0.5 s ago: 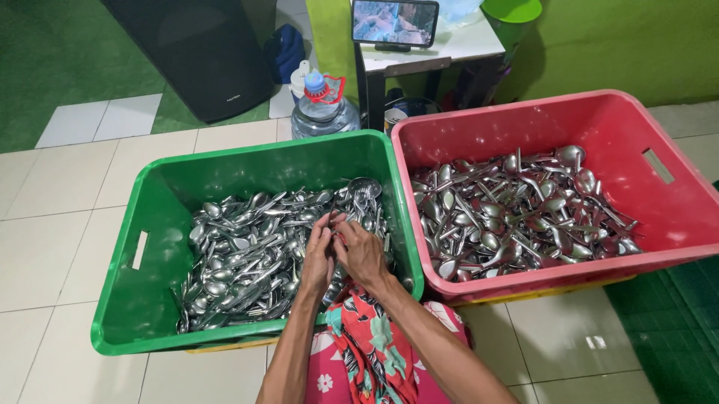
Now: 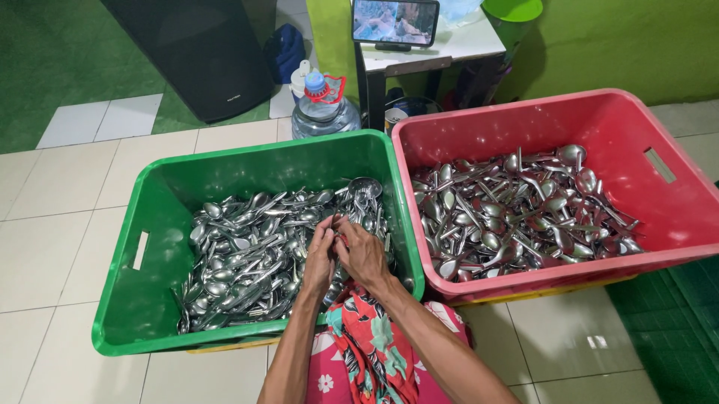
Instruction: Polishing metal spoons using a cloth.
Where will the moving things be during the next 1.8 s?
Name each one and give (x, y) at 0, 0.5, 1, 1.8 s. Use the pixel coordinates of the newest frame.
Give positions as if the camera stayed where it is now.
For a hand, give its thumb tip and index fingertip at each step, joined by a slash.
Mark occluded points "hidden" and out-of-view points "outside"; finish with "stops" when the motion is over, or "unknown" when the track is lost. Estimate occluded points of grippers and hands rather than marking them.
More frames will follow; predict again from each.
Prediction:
right hand: (337, 240)/(338, 234) (337, 241)/(339, 234) (336, 242)/(338, 236) (348, 225)/(350, 222)

